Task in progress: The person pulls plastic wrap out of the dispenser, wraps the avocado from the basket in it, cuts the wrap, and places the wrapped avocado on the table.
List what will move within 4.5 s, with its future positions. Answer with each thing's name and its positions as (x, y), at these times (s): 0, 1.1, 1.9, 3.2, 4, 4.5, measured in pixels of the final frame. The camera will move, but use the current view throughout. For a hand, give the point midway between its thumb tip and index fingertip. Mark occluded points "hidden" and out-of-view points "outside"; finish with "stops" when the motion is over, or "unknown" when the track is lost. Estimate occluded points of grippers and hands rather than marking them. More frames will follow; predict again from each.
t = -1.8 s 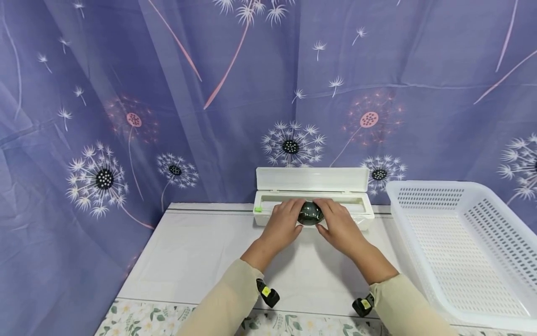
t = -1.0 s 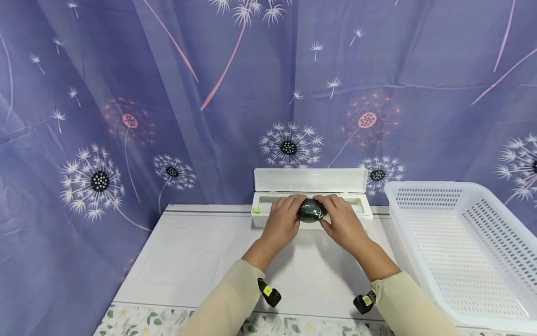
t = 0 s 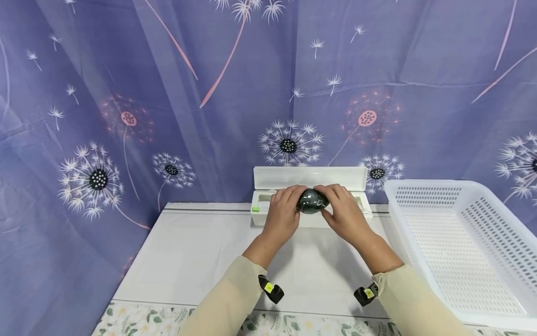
dark green avocado: (312, 201) (314, 194) (315, 194) (317, 224) (316, 245) (314, 252)
clear plastic wrap sheet: (312, 203) (314, 201) (315, 201) (315, 213) (314, 227) (313, 231)
left hand: (304, 199) (303, 192) (304, 189) (307, 215) (306, 237) (305, 247)
right hand: (321, 199) (324, 192) (327, 191) (330, 220) (327, 242) (325, 250)

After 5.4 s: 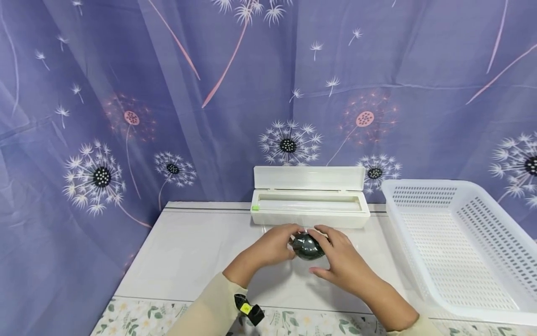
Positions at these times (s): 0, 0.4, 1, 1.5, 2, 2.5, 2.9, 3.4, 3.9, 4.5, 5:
dark green avocado: (308, 245) (308, 245) (309, 239) (312, 235) (309, 230) (309, 226) (310, 220) (310, 215) (309, 210) (309, 206) (310, 203)
clear plastic wrap sheet: (308, 227) (307, 224) (309, 224) (311, 222) (309, 221) (309, 219) (310, 215) (310, 212) (309, 209) (309, 206) (310, 203)
left hand: (302, 245) (302, 246) (303, 239) (310, 237) (309, 231) (310, 224) (309, 224) (307, 214) (306, 211) (305, 206) (306, 203)
right hand: (312, 251) (312, 247) (312, 240) (312, 234) (313, 233) (314, 228) (314, 219) (318, 215) (320, 214) (318, 208) (320, 204)

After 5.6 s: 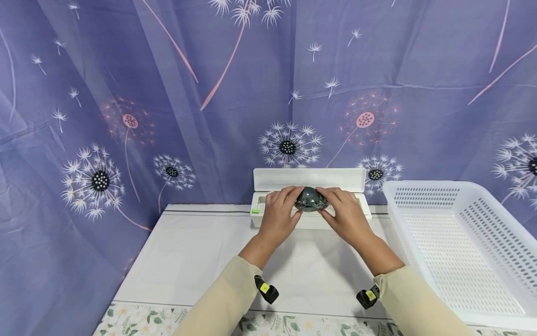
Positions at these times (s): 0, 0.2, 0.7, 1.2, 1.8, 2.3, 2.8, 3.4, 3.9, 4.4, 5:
dark green avocado: (310, 200) (311, 198) (312, 196) (312, 196) (313, 197) (314, 200) (315, 204) (317, 219) (316, 230) (313, 239) (311, 245)
clear plastic wrap sheet: (310, 202) (311, 201) (312, 200) (312, 200) (313, 201) (314, 203) (315, 205) (316, 215) (316, 223) (311, 229) (311, 232)
left hand: (305, 199) (306, 198) (305, 196) (305, 196) (306, 197) (307, 200) (307, 205) (310, 220) (311, 232) (310, 241) (308, 242)
right hand: (321, 200) (322, 199) (323, 197) (324, 196) (326, 197) (327, 201) (329, 205) (330, 220) (329, 232) (318, 244) (316, 247)

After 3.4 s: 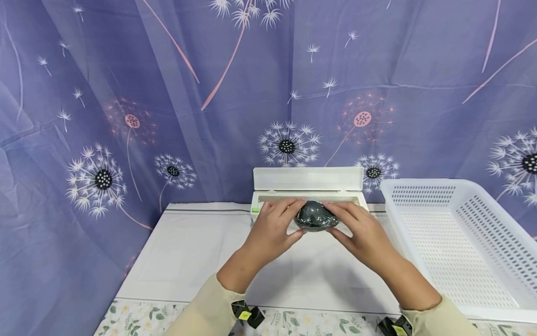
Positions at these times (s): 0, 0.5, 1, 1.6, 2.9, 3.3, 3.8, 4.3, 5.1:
dark green avocado: (315, 216) (315, 227) (312, 236) (310, 242) (308, 237) (308, 233) stops
clear plastic wrap sheet: (315, 212) (314, 219) (310, 226) stops
left hand: (309, 217) (310, 229) (309, 238) (307, 239) (307, 237) (307, 233) stops
right hand: (329, 216) (327, 228) (317, 241) (315, 243) (314, 238) (313, 233) stops

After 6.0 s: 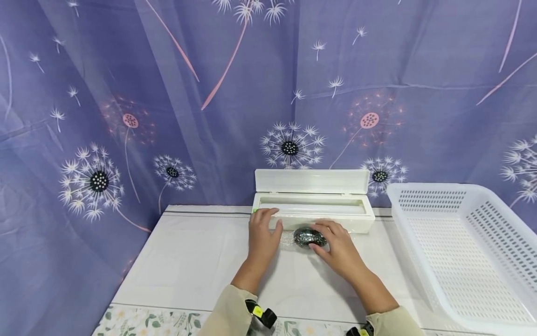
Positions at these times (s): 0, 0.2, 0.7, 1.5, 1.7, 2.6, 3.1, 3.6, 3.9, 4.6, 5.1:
clear plastic wrap sheet: (306, 234) (304, 236) (294, 237) (333, 240) stops
left hand: (283, 215) (270, 211) (261, 210) stops
right hand: (314, 236) (314, 234) (303, 238) (282, 225) (280, 220) (267, 209) (260, 211) stops

